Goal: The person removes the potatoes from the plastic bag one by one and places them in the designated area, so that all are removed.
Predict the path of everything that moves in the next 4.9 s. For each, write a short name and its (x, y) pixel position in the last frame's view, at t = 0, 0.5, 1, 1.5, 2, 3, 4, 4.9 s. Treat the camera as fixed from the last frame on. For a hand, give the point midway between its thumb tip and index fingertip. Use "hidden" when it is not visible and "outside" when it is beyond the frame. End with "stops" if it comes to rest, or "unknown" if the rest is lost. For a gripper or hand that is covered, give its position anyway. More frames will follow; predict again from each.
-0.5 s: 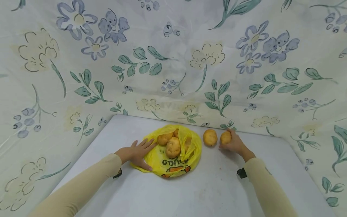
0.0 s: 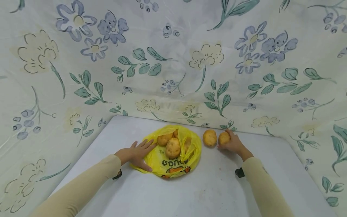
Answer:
right hand: (212, 137) (213, 137) (214, 138) (213, 137) (213, 136) (214, 137) (216, 138) (237, 132)

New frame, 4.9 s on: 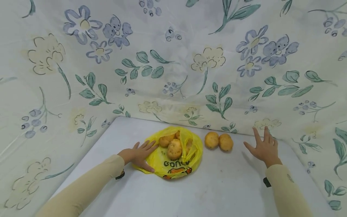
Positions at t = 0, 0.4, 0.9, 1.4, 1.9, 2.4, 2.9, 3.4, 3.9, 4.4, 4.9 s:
right hand: (238, 134) (235, 133) (231, 130) (225, 130) unknown

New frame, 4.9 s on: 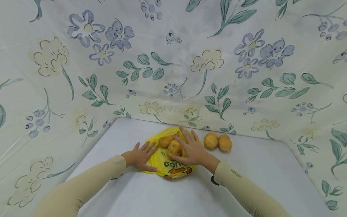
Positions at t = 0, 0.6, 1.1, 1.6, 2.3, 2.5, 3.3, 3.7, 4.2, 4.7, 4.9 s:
right hand: (164, 145) (160, 149) stops

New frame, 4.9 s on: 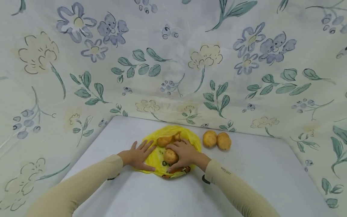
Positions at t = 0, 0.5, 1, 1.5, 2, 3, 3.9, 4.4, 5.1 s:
yellow-brown potato: (171, 156) (172, 157) (169, 156) (169, 154) (177, 141) (190, 138) (197, 136) (200, 132) (210, 131)
right hand: (158, 158) (159, 160) (155, 158) (155, 156) (162, 142) (178, 140) (184, 138) (186, 131) (196, 129)

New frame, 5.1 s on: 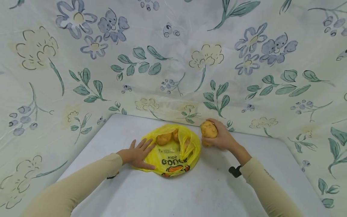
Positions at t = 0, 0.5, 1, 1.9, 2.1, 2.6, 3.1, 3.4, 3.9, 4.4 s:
yellow-brown potato: (209, 130) (217, 130) (218, 130) (225, 128) (226, 127) (235, 130) (237, 135) (239, 137) stops
right hand: (195, 129) (203, 127) (204, 128) (210, 124) (212, 124) (220, 127) (224, 131) (225, 133) stops

